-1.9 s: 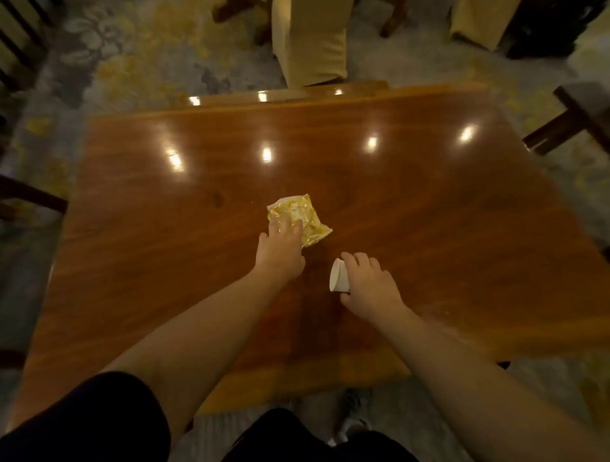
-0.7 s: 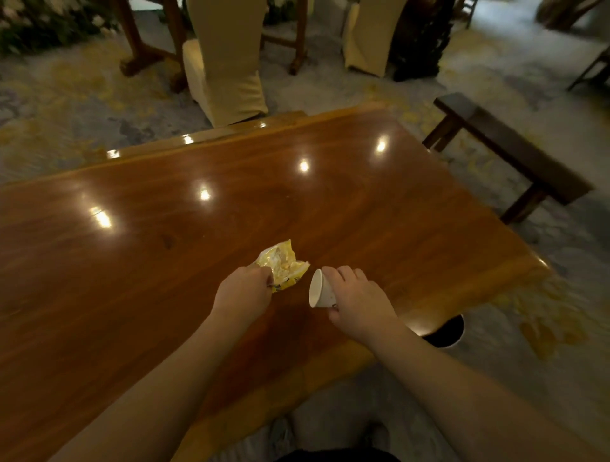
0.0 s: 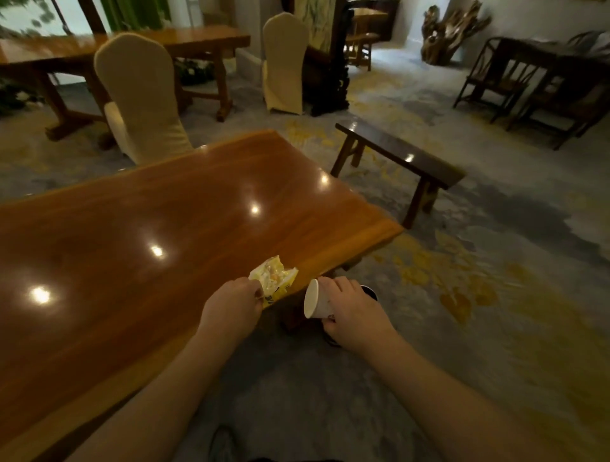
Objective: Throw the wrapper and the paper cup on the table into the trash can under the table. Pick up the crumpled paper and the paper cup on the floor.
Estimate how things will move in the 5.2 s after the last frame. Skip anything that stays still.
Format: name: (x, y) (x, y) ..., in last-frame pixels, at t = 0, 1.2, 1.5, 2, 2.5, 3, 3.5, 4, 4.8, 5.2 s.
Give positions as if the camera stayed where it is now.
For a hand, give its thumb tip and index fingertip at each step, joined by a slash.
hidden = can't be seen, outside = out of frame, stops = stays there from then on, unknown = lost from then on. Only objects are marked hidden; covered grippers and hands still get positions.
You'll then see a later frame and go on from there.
yellow snack wrapper: (273, 280) (401, 266) (394, 276) (392, 275) (371, 293) (360, 294) (365, 305) hidden hidden hidden
white paper cup: (318, 299) (445, 279) (434, 277) (429, 271) (387, 287) (372, 290) (367, 293) hidden hidden hidden
left hand: (263, 296)/(264, 291) (391, 278)/(388, 276) (384, 289)/(383, 288) (386, 291)/(385, 290) (368, 305)/(365, 306) (364, 304)/(353, 301) (363, 320)/(355, 324) outside outside unknown
right hand: (320, 318)/(318, 278) (451, 294)/(438, 267) (441, 289)/(424, 265) (437, 280)/(417, 265) (394, 292)/(382, 281) (381, 297)/(369, 283) (377, 304)/(369, 300) (360, 390)/(357, 383) outside outside

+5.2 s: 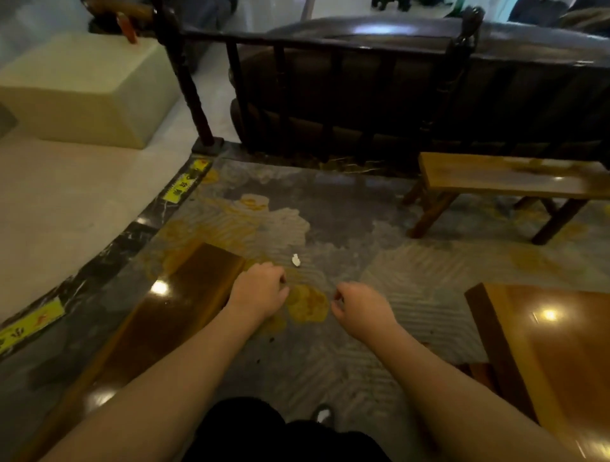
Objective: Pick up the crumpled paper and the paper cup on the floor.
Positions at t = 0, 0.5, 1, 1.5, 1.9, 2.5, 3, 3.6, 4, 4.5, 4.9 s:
crumpled white paper: (295, 260) (295, 260) (295, 260) (295, 260) (302, 257) (350, 191) (473, 132) (568, 110) outside outside outside
left hand: (291, 285)/(285, 281) (300, 220)/(297, 220) (297, 231)/(296, 234) (301, 264)/(299, 258) (303, 258)/(302, 256) (349, 195)/(349, 193) (474, 139)/(474, 136) (565, 120)/(569, 113) outside outside outside
right hand: (333, 300)/(339, 300) (328, 232)/(332, 234) (324, 237)/(327, 241) (325, 276)/(324, 269) (320, 283)/(322, 270) (368, 211)/(367, 214) (498, 154)/(502, 158) (602, 147)/(604, 151) outside outside outside

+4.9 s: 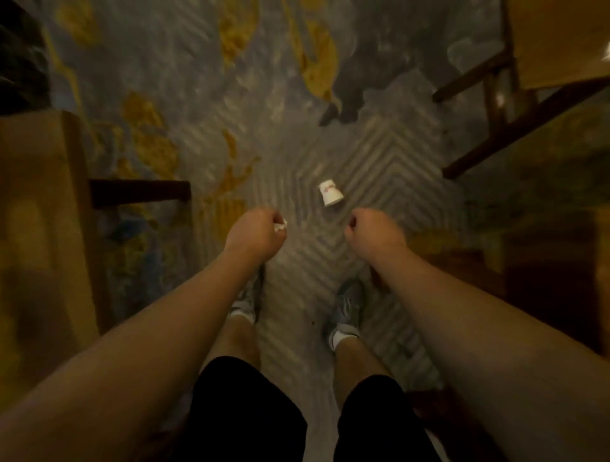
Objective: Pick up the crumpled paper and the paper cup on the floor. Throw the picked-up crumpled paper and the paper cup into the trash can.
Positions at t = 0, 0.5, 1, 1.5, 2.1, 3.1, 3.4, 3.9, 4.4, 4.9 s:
crumpled white paper: (280, 226) (289, 187) (282, 194) (249, 157) outside hidden hidden hidden hidden hidden
white paper cup with red print: (331, 192) (331, 192) (317, 195) (311, 182) outside hidden hidden hidden hidden hidden
left hand: (285, 227)/(282, 226) (290, 187)/(290, 186) (284, 194)/(283, 192) (255, 165)/(254, 160) (329, 31)/(324, 27) unknown
right hand: (345, 224)/(351, 227) (324, 202)/(333, 186) (315, 206)/(321, 183) (297, 193)/(321, 153) unknown

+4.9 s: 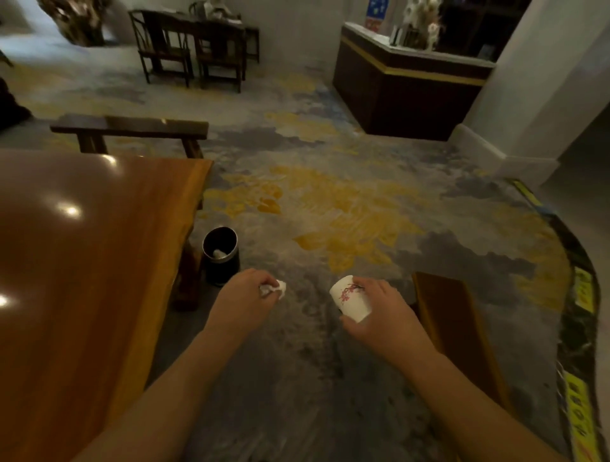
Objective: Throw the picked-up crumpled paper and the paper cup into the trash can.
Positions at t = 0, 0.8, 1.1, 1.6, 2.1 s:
crumpled white paper: (274, 289) (283, 194) (262, 189) (235, 202) (226, 239)
white paper cup with red print: (351, 298) (323, 179) (292, 173) (251, 189) (234, 224)
left hand: (277, 290)/(275, 285) (285, 193)/(283, 192) (263, 188)/(263, 187) (233, 199)/(232, 202) (224, 237)/(223, 245)
right hand: (341, 314)/(354, 273) (323, 187)/(319, 171) (294, 179)/(287, 168) (254, 193)/(248, 188) (232, 225)/(231, 223)

